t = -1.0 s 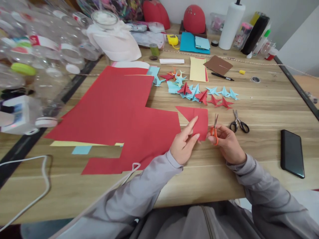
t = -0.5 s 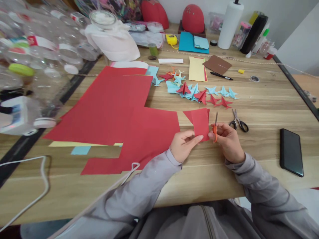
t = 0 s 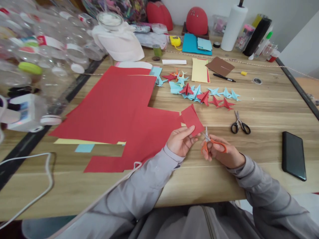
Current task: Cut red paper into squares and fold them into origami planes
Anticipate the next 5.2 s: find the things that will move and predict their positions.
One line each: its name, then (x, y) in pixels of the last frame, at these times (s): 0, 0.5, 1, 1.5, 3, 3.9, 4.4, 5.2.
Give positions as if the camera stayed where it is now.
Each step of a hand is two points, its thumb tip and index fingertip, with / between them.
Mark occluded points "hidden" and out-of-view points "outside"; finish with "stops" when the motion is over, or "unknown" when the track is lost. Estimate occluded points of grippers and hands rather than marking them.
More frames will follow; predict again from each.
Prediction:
small folded red paper: (192, 120) (191, 123) (185, 122) (183, 125) (179, 124) (180, 126) (178, 125) (177, 124)
left hand: (197, 126)/(196, 129) (198, 131)/(183, 140) (199, 130)/(196, 135) (203, 132)/(201, 136) (201, 131)/(200, 133) (196, 133)/(196, 139) (198, 132)/(199, 135) (199, 133)/(201, 136)
right hand: (214, 145)/(204, 147) (212, 144)/(202, 130) (214, 146)/(201, 133) (218, 144)/(206, 144) (221, 138)/(206, 145) (220, 140)/(204, 146) (219, 143)/(205, 147) (216, 147)/(206, 148)

